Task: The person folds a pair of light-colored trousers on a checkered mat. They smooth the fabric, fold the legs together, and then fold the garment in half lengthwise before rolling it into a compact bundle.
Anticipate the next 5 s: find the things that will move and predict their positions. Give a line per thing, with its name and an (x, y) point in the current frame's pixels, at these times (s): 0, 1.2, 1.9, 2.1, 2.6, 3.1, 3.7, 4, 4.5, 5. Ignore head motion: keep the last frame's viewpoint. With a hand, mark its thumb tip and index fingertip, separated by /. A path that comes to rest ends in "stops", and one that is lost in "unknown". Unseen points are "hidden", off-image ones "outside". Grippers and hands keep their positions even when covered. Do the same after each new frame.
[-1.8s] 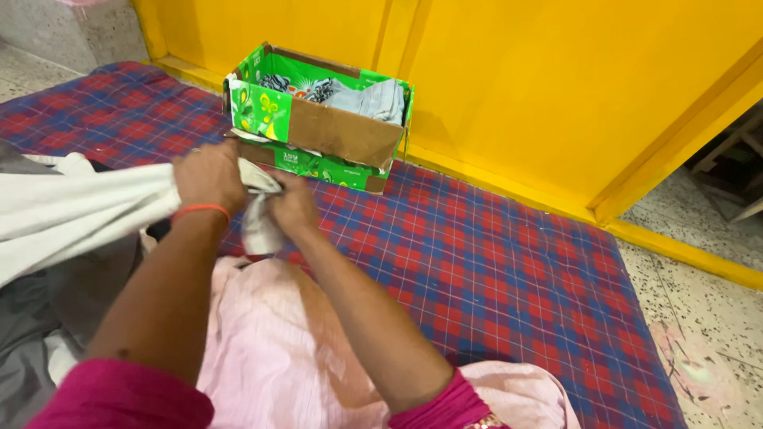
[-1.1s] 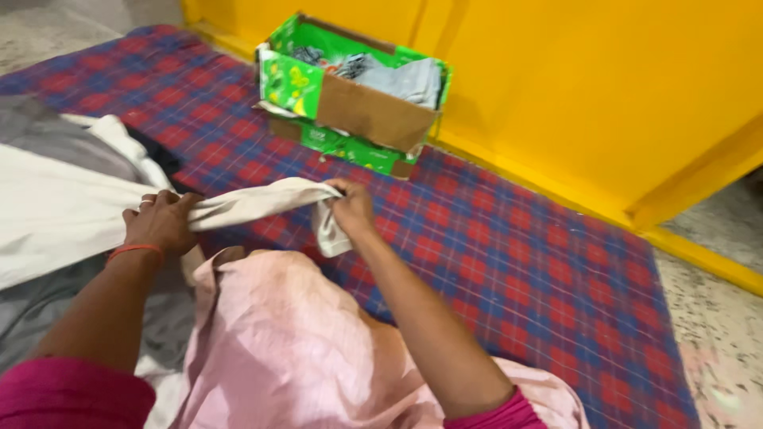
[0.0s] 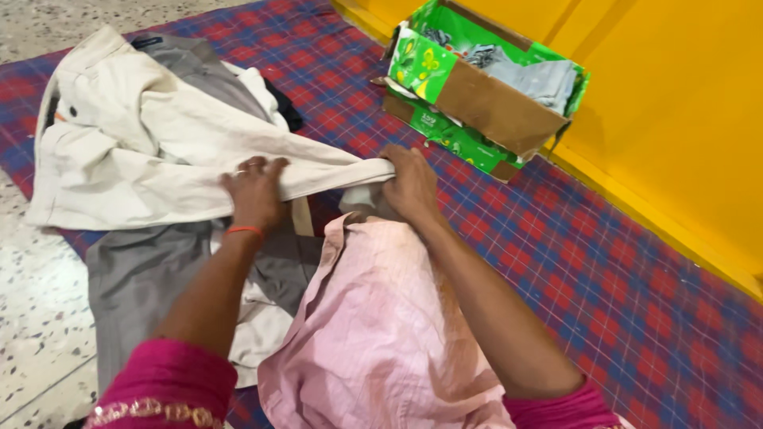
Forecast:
cream-colored trousers: (197, 155) (305, 186) (497, 210) (587, 205) outside (573, 294) (564, 281) (564, 281) (564, 281) (560, 287)
left hand: (279, 201)/(285, 164) (411, 180)/(433, 153) (449, 178)/(442, 165) (550, 129)/(552, 125) (742, 148)/(737, 156) (442, 274)/(454, 253) (434, 285)/(457, 252) (435, 279)/(459, 252) (444, 257)/(458, 249) (447, 256)/(458, 249)
right hand: (388, 178)/(380, 159) (419, 199)/(416, 178) (601, 182)/(601, 172) (722, 214)/(723, 207) outside (530, 321)/(535, 306) (473, 331)/(488, 298) (473, 336)/(486, 303) (475, 338)/(482, 303) (484, 329)/(480, 297)

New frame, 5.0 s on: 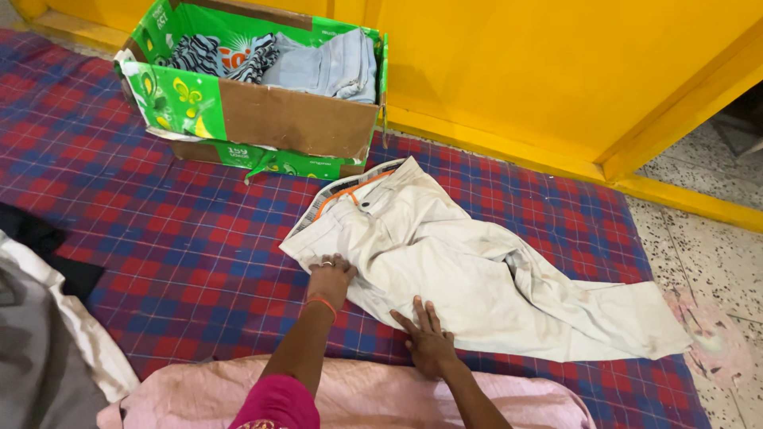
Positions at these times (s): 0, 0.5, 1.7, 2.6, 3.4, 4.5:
cream-colored trousers: (459, 272) (456, 271) (428, 308) (421, 304) (418, 289) (410, 289)
left hand: (341, 284)/(350, 267) (344, 282)/(345, 285) (339, 361)/(335, 302) (318, 354)/(307, 324) (284, 335)/(274, 328) (293, 343)/(273, 322)
right hand: (412, 344)/(394, 312) (412, 338)/(395, 309) (435, 351)/(430, 335) (351, 282)/(329, 274) (338, 279)/(307, 268) (323, 265)/(304, 258)

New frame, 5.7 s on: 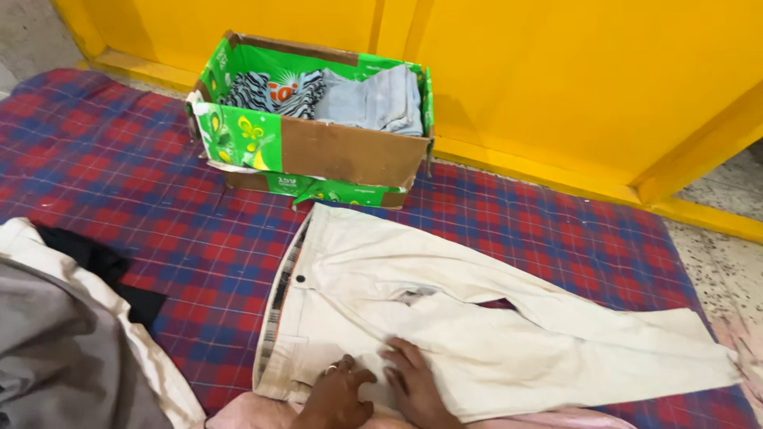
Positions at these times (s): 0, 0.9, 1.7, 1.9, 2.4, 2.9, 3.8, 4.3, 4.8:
cream-colored trousers: (435, 319) (444, 324) (431, 316) (417, 305) (420, 300) (416, 301) (426, 315) (437, 310) (438, 322)
left hand: (364, 409)/(370, 382) (364, 405)/(363, 398) (352, 330)/(370, 290) (351, 322)/(367, 290) (358, 322)/(366, 292) (352, 326)/(365, 290) (365, 381)/(369, 287) (365, 373)/(370, 281) (386, 388)/(377, 343)
right hand: (390, 373)/(384, 354) (557, 404)/(551, 400) (468, 286)/(466, 268) (474, 248)/(471, 236) (426, 231)/(425, 209) (421, 220)/(415, 201) (410, 326)/(412, 301) (390, 357)/(398, 323) (430, 341)/(451, 315)

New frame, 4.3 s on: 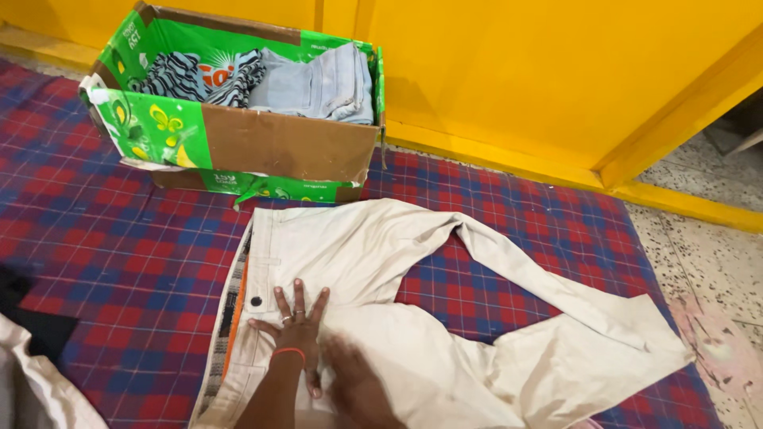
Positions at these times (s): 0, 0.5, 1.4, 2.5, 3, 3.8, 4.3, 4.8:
left hand: (321, 387)/(327, 286) (345, 402)/(335, 354) (345, 365)/(331, 328) (353, 344)/(327, 314) (395, 426)/(360, 346) (397, 428)/(359, 339) (396, 427)/(358, 338) outside/(359, 337)
right hand: (347, 370)/(356, 332) (391, 350)/(413, 321) (347, 388)/(348, 347) (425, 367)/(440, 333) (426, 380)/(417, 355) (492, 356)/(502, 347) (528, 342)/(529, 326) (415, 369)/(426, 335)

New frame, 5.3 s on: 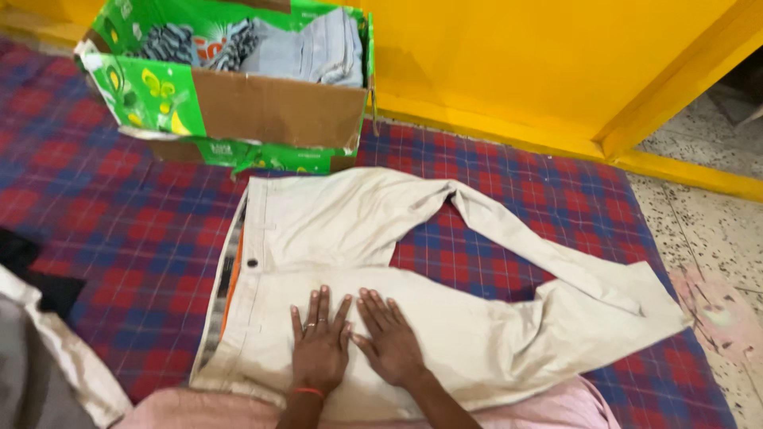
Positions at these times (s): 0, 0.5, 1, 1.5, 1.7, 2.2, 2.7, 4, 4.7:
left hand: (349, 326)/(348, 295) (316, 282)/(321, 263) (337, 318)/(314, 291) (363, 338)/(356, 304) (357, 327)/(352, 293) (341, 284)/(343, 264) (361, 315)/(349, 286) (357, 315)/(349, 284) (313, 288)/(308, 262)
right hand: (356, 339)/(362, 302) (393, 279)/(404, 253) (394, 338)/(412, 303) (372, 347)/(379, 313) (359, 337)/(363, 299) (369, 271)/(382, 243) (376, 331)/(393, 295) (358, 332)/(368, 298) (372, 292)/(387, 260)

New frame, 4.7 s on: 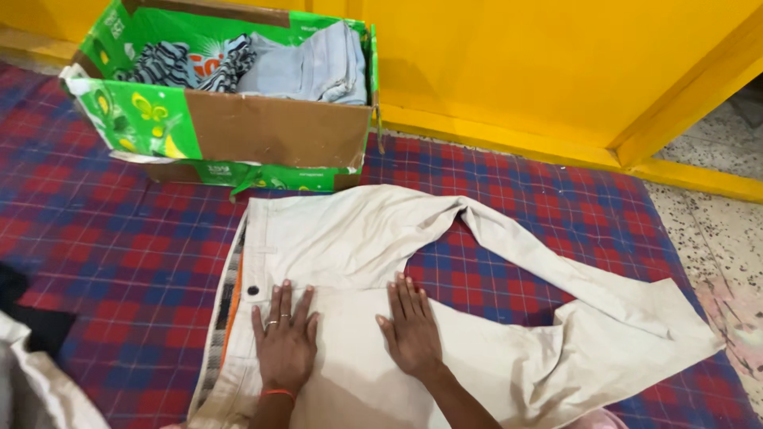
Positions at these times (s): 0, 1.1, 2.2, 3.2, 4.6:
cream-colored trousers: (393, 307) (407, 312) (406, 355) (397, 333) (401, 342)
left hand: (317, 311)/(311, 283) (260, 417)/(284, 385) (374, 386)/(367, 350) (386, 364)/(395, 348) (358, 364)/(324, 323)
right hand: (379, 315)/(394, 279) (451, 418)/(416, 375) (436, 399)/(433, 403) (427, 283)/(423, 266) (412, 356)/(417, 318)

